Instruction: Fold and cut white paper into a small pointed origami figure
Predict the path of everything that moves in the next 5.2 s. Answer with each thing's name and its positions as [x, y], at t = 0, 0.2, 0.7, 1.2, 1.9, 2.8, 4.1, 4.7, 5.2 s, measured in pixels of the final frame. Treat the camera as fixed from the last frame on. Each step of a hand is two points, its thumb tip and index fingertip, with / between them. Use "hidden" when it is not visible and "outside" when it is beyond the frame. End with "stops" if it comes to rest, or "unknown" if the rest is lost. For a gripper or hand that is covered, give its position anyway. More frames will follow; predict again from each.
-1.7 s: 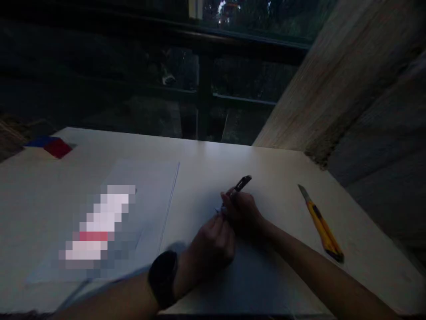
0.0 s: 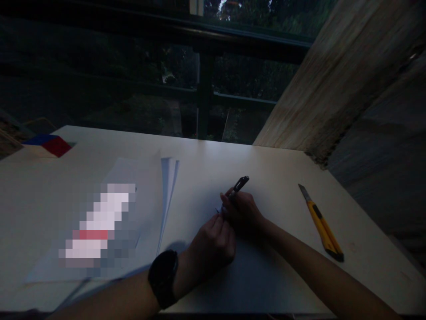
black pen: [236, 188] [236, 188] [236, 188] [238, 187] [242, 187] [241, 188] [240, 188] [255, 188] [275, 200]
left hand: [231, 234]/[233, 229] [232, 234]/[234, 228] [232, 234]/[233, 229] [231, 234]/[234, 227] [230, 233]/[233, 225] [230, 233]/[234, 226] [230, 233]/[233, 226] [230, 234]/[233, 224] [224, 216]/[218, 220]
right hand: [223, 197]/[227, 206] [223, 197]/[227, 206] [223, 197]/[227, 205] [223, 196]/[227, 204] [228, 196]/[232, 205] [227, 197]/[231, 206] [227, 197]/[232, 206] [234, 191]/[234, 195] [260, 195]/[255, 190]

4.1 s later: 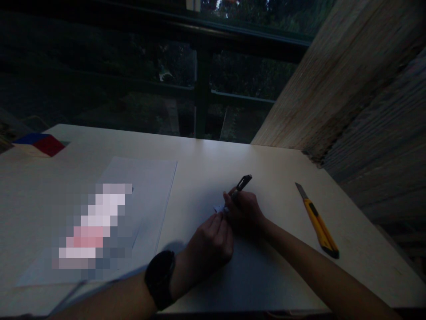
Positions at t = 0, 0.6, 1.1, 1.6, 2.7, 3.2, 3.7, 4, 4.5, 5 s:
black pen: [238, 188] [254, 187] [273, 197] [358, 244] [340, 221] [346, 222] [343, 234] stops
small white origami figure: [220, 210] [221, 210] [225, 216] [222, 220] [222, 220] [222, 220] [217, 216] [218, 216] [218, 213] [220, 208]
left hand: [228, 233]/[232, 226] [228, 233]/[232, 223] [222, 216]/[216, 219] [216, 204]/[204, 206] [214, 207]/[207, 211] [211, 204]/[205, 209] [205, 211]/[198, 212] [206, 212]/[199, 211] [204, 208]/[198, 208] [205, 208]/[198, 209]
right hand: [226, 196]/[231, 206] [233, 190]/[232, 194] [258, 194]/[253, 189] [363, 230]/[349, 225] [331, 218]/[328, 210] [334, 218]/[338, 212] [219, 212]/[224, 222] [220, 213]/[226, 220] [222, 213]/[226, 222] [223, 209]/[227, 218]

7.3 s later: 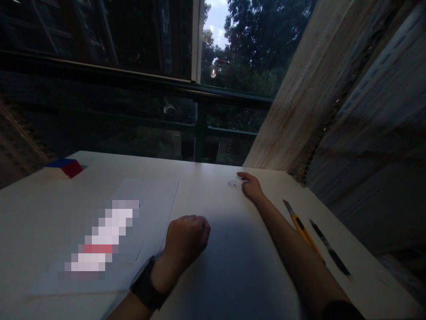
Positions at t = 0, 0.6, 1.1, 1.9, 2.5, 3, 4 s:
white paper sheet: hidden [136, 219] [136, 219] [140, 223] [173, 211] [216, 213] [227, 223]
left hand: [206, 222]/[200, 233] [154, 259]/[153, 252] [139, 265]/[138, 249] [110, 253]/[81, 241] [112, 253]/[81, 242] [200, 203]/[197, 210] [207, 212]/[207, 205]
right hand: [246, 185]/[238, 176] [203, 200]/[195, 196] [160, 195]/[162, 194] [153, 211]/[154, 216] [194, 200]/[201, 205] [234, 205]/[238, 208] [235, 219]/[229, 206]

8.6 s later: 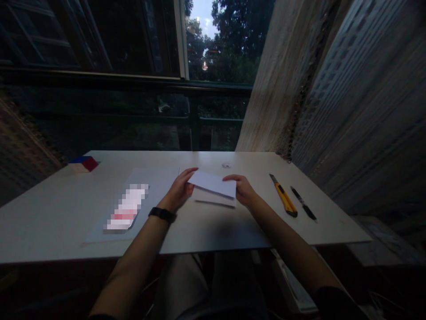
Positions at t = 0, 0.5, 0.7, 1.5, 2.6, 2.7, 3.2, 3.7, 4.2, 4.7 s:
white paper sheet: [215, 187] [213, 185] [209, 187] [217, 193] [205, 184] [205, 185] [216, 183] [219, 195] [232, 197] [233, 196]
left hand: [196, 175]/[199, 172] [197, 176]/[193, 179] [195, 175]/[189, 174] [204, 182]/[202, 176] [190, 174]/[185, 172] [191, 174]/[186, 172] [196, 173]/[195, 172] [202, 181]/[200, 182] [207, 188]/[205, 188] [209, 193]/[205, 191]
right hand: [226, 186]/[224, 181] [227, 186]/[223, 179] [230, 191]/[219, 176] [217, 189]/[215, 179] [219, 200]/[215, 170] [217, 196]/[215, 171] [226, 176]/[222, 176] [227, 190]/[224, 185] [237, 188]/[237, 185] [239, 194]/[234, 190]

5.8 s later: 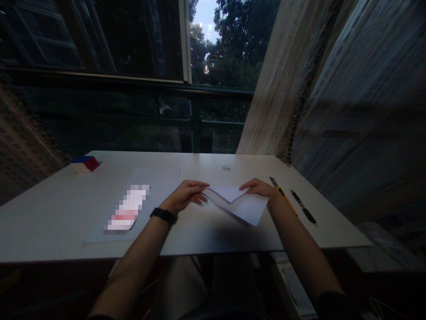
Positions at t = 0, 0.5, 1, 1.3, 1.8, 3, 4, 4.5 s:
white paper sheet: [236, 202] [216, 188] [211, 195] [212, 202] [211, 200] [212, 196] [216, 193] [217, 202]
left hand: [205, 190]/[209, 185] [203, 178]/[205, 182] [206, 180]/[198, 191] [208, 182]/[201, 194] [209, 185]/[205, 180] [205, 181]/[206, 176] [206, 181]/[206, 174] [206, 179]/[205, 181]
right hand: [246, 194]/[238, 190] [228, 189]/[222, 183] [222, 190]/[218, 172] [207, 188]/[213, 169] [209, 185]/[214, 175] [210, 185]/[217, 176] [213, 181]/[219, 172] [212, 195]/[207, 180]

